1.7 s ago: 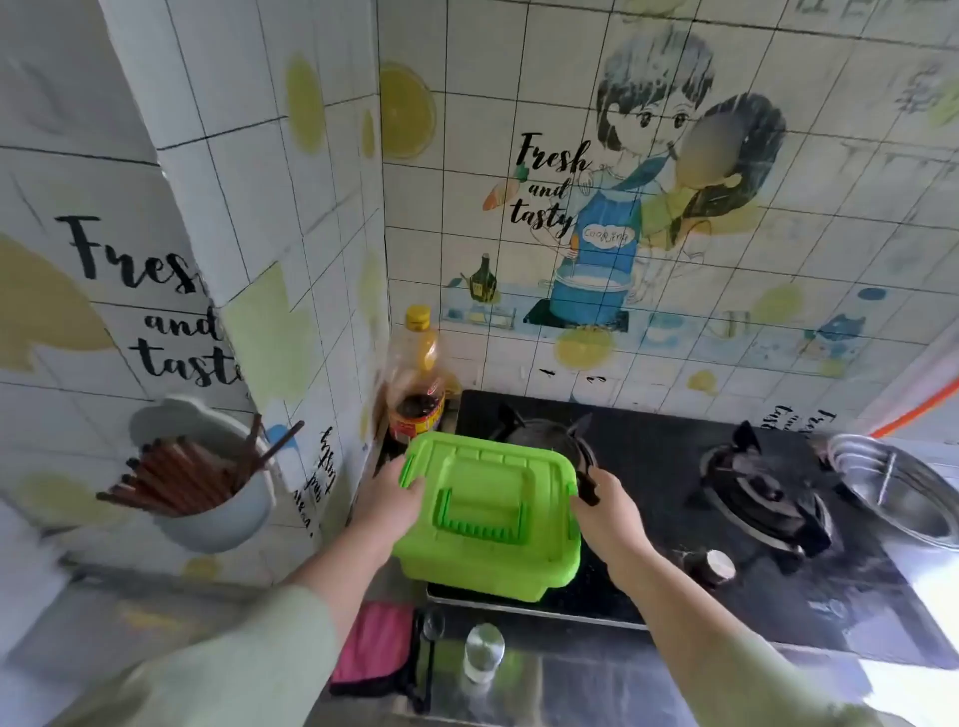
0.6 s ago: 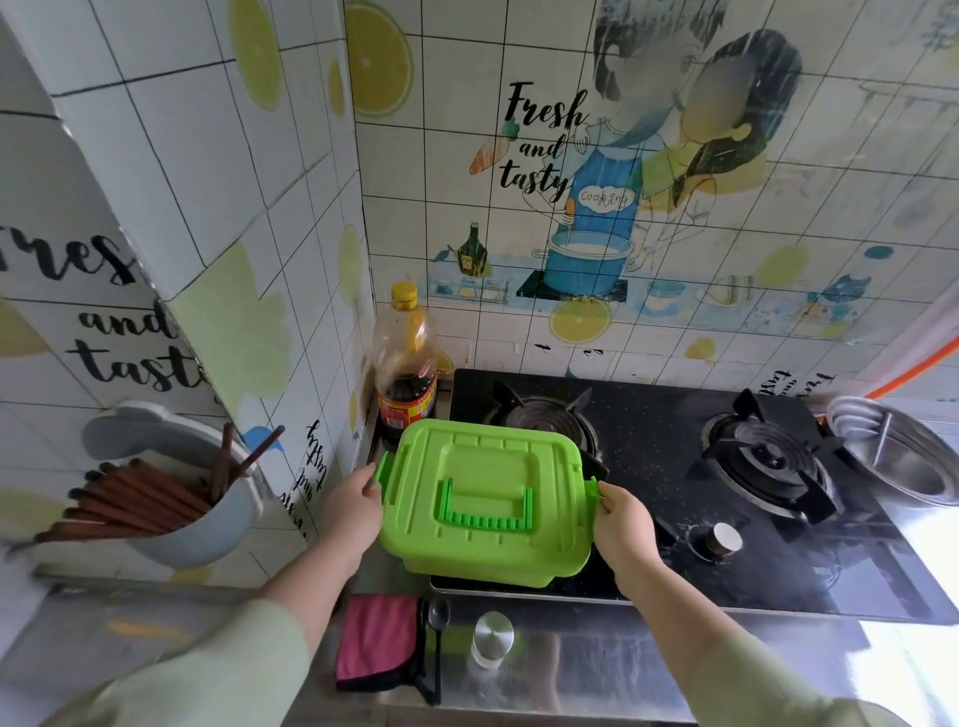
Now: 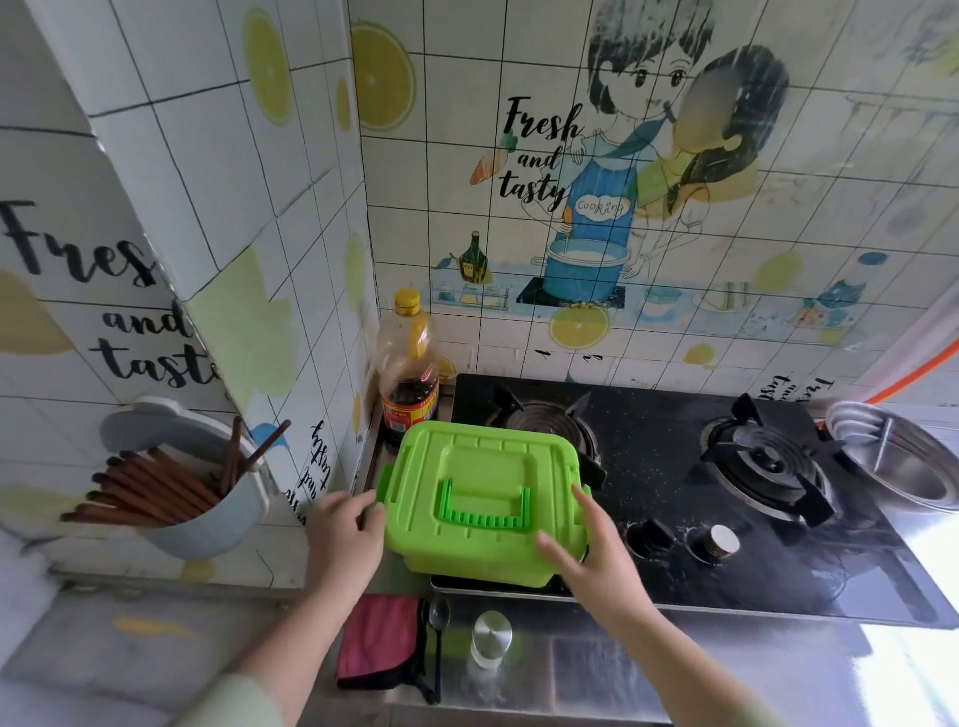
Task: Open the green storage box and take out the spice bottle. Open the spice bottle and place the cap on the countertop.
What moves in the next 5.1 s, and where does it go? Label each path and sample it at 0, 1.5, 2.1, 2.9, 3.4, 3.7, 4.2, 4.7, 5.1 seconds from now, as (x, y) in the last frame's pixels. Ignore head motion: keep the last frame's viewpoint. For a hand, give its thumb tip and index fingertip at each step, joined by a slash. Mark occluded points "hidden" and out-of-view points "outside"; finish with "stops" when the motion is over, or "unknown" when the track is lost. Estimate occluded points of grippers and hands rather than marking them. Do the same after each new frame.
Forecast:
green plastic box lid: (485, 495) (507, 418) (510, 422) (507, 430) stops
glass spice bottle with beige powder: hidden (471, 498) (471, 498) (471, 495) (454, 480) (445, 538) (425, 591) (405, 572) (404, 553)
silver spice bottle cap: hidden (471, 485) (471, 485) (472, 485) (477, 446) (468, 507) (449, 549) (439, 545) (430, 557)
left hand: (380, 506)/(377, 494) (443, 410)/(421, 396) (442, 414)/(425, 396) (405, 514)/(404, 467) (475, 511)/(436, 445) (475, 563)/(453, 513) (462, 639)/(444, 575) (409, 611)/(425, 541) (408, 606)/(422, 540)
right hand: (534, 538)/(572, 484) (569, 433)/(574, 416) (571, 439)/(583, 413) (466, 503)/(472, 468) (459, 461)/(476, 434) (429, 514)/(481, 491) (418, 536)/(464, 553) (395, 548)/(426, 522) (389, 595)/(390, 507)

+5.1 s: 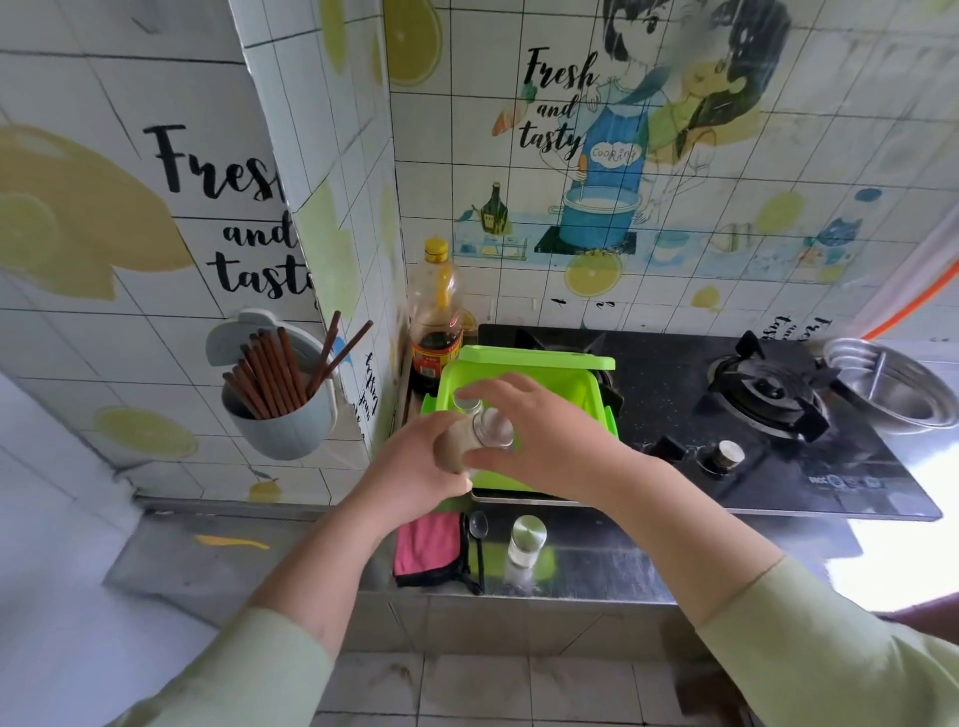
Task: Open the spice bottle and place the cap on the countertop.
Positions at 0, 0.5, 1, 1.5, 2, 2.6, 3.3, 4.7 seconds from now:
glass spice bottle with beige powder: (465, 439) (459, 456) (456, 462) (459, 471) (463, 483) (471, 499) (487, 545) (484, 531)
silver spice bottle cap: (493, 427) (494, 445) (493, 444) (504, 455) (507, 466) (552, 516) (560, 542) hidden
white perforated shaker insert: hidden hidden hidden (490, 452) (493, 463) (478, 475) (489, 528) (508, 519)
left hand: (471, 478)/(479, 428) (465, 489)/(475, 438) (456, 501)/(463, 447) (450, 507)/(460, 450) (456, 517)/(465, 464) (495, 532)/(474, 486) (503, 576)/(488, 534) (465, 554)/(472, 504)
right hand: (463, 455)/(457, 392) (467, 469)/(453, 435) (480, 464)/(459, 427) (483, 475)/(470, 436) (486, 481)/(474, 443) (537, 530)/(546, 497) (549, 546)/(564, 532) (507, 531)/(506, 504)

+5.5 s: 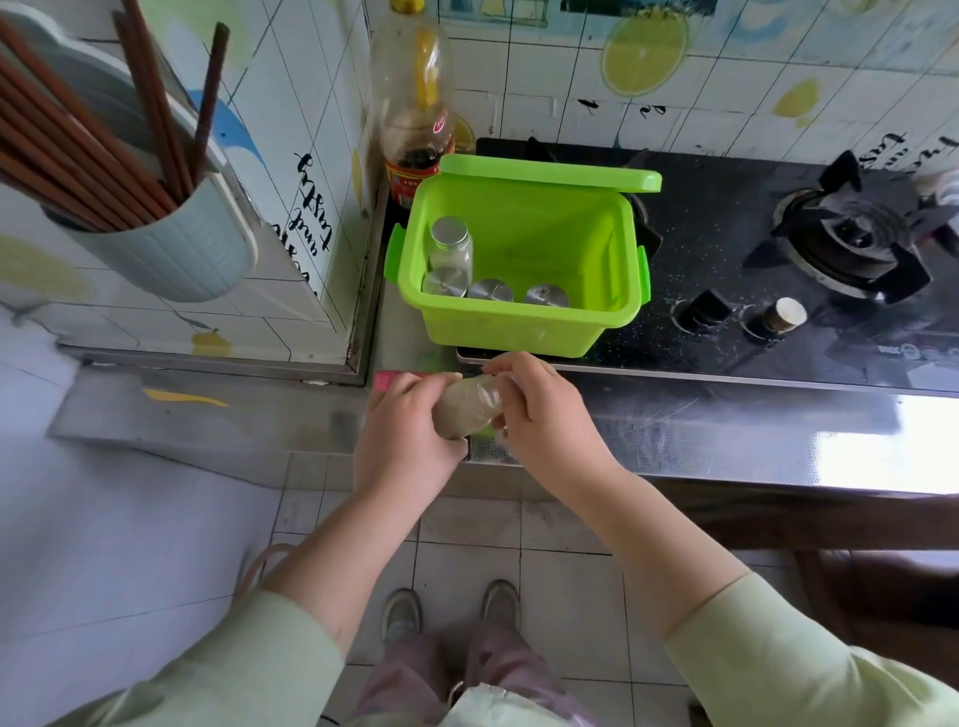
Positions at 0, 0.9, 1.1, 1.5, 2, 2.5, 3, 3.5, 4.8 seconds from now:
glass spice bottle with beige powder: (468, 406) (470, 400) (464, 400) (448, 402) (470, 399) (499, 397) stops
white perforated shaker insert: (498, 400) (584, 412) (581, 403) stops
small glass bottle: (517, 412) (517, 412) (517, 412) (517, 412) (519, 409) (547, 438) (502, 442) (445, 423) (433, 416)
silver small bottle cap: (524, 398) (524, 398) (524, 398) (524, 398) (530, 401) (563, 428) (524, 432) (464, 403) (461, 420)
left hand: (457, 438)/(460, 376) (488, 432)/(479, 390) (488, 430)/(472, 387) (474, 432)/(455, 390) (494, 422)/(480, 400) (527, 417)/(489, 392) (510, 475)/(490, 423) (479, 444)/(468, 402) (435, 448)/(438, 393)
right hand: (504, 375)/(487, 367) (595, 411)/(598, 397) (593, 408)/(594, 390) (559, 427)/(552, 396) (520, 417)/(530, 374) (541, 444)/(561, 409) (495, 444)/(529, 419) (434, 405)/(468, 388) (440, 442)/(433, 388)

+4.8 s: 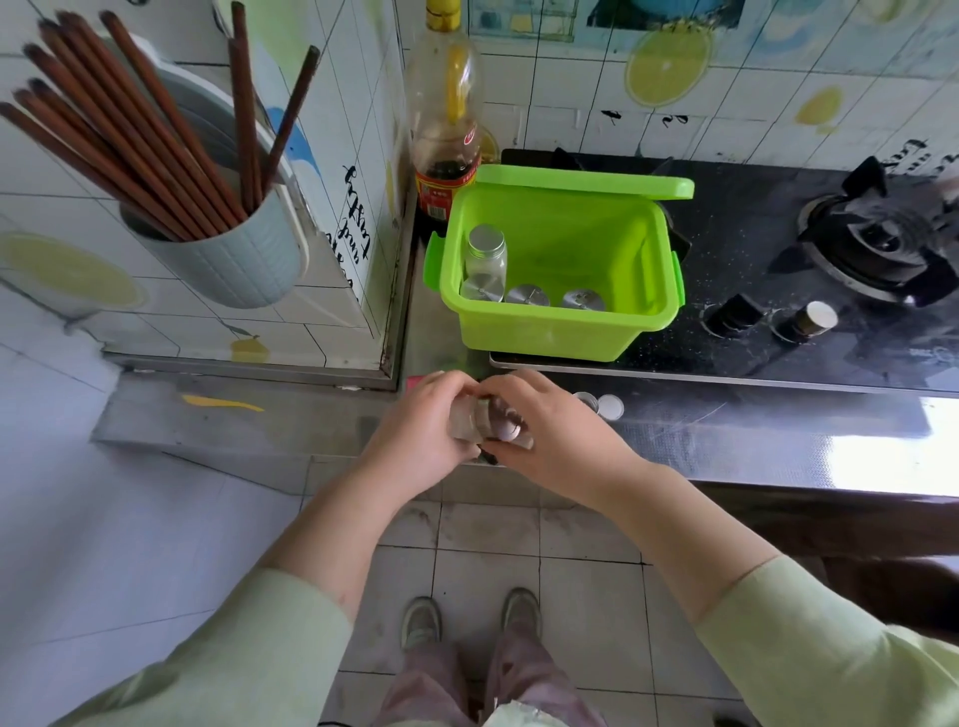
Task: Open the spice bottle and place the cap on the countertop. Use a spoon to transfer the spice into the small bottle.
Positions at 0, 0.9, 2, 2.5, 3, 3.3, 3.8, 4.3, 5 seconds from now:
glass spice bottle with beige powder: (532, 402) (532, 402) (559, 404) (583, 422) (558, 434) (494, 428) (418, 405) (416, 401) (425, 391)
small glass bottle: (474, 418) (477, 420) (502, 407) (528, 405) stops
silver small bottle cap: (505, 421) (609, 444) (604, 436) (604, 436) (604, 436) (604, 436) (604, 436) (604, 436) hidden
small black spoon: (501, 399) (501, 399) (501, 399) (501, 399) (501, 399) (501, 399) (501, 399) (484, 413) (491, 373)
left hand: (476, 450)/(478, 396) (499, 448)/(482, 402) (518, 431)/(508, 385) (544, 426)/(534, 388) (515, 443)/(510, 379) (497, 466)/(501, 399) (441, 440)/(415, 385) (437, 439)/(416, 383) (440, 435)/(429, 368)
right hand: (485, 443)/(477, 391) (588, 449)/(613, 428) (547, 424)/(568, 383) (579, 451)/(585, 406) (554, 464)/(565, 411) (492, 458)/(499, 403) (506, 440)/(513, 444) (498, 447)/(502, 452) (539, 388)/(531, 383)

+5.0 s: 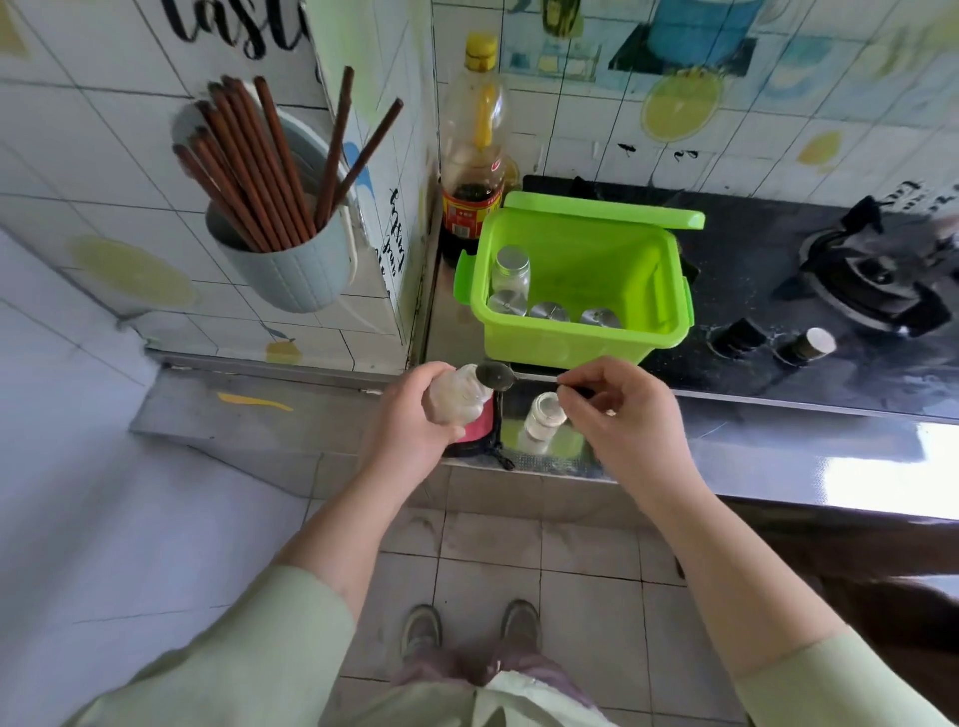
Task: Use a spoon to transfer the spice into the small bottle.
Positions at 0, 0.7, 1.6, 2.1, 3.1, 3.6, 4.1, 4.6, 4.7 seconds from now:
glass spice bottle with beige powder: (458, 394) (487, 401) (498, 404) (502, 406) (490, 403) (493, 394) (509, 398) stops
small black spoon: (527, 378) (523, 391) (553, 379) (582, 381) (560, 394) (593, 384) (569, 375) (558, 382) (557, 380)
left hand: (468, 436)/(459, 374) (496, 444)/(489, 381) (506, 441)/(506, 378) (513, 441)/(507, 386) (506, 437)/(495, 383) (504, 429)/(496, 377) (515, 435)/(514, 375) stops
right hand: (564, 395)/(558, 389) (542, 381)/(532, 378) (591, 378)/(574, 378) (622, 386)/(609, 385) (567, 407)/(550, 406) (610, 392)/(592, 390) (586, 378)/(568, 379) (579, 376)/(558, 382) (584, 371)/(562, 378)

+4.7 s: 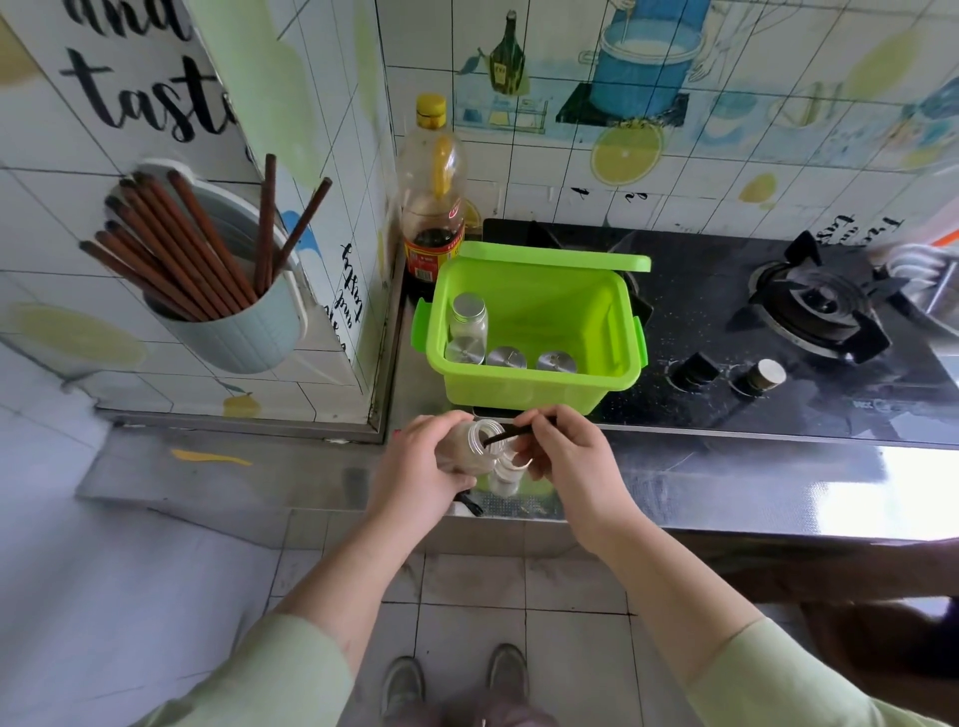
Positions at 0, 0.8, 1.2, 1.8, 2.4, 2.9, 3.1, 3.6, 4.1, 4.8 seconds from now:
glass spice bottle with beige powder: (470, 445) (463, 443) (454, 443) (445, 438) (447, 437) (462, 445) (470, 449) (474, 451) (468, 448) (458, 443)
small black spoon: (506, 435) (516, 425) (536, 421) (545, 441) (525, 449) (531, 417) (514, 433) (507, 438) (516, 430) (537, 423)
left hand: (473, 483)/(470, 417) (474, 484)/(466, 417) (466, 480)/(456, 420) (458, 469)/(446, 415) (463, 467)/(445, 413) (470, 483)/(463, 427) (474, 488)/(471, 427) (478, 486)/(473, 420) (472, 483)/(470, 418) (469, 482)/(460, 419)
right hand: (538, 419)/(516, 428) (556, 416)/(539, 417) (582, 422)/(567, 419) (571, 437)/(555, 436) (536, 462)/(522, 454) (576, 409)/(558, 412) (531, 430)/(519, 431) (528, 427)/(511, 428) (550, 418)/(533, 419) (583, 422)/(565, 418)

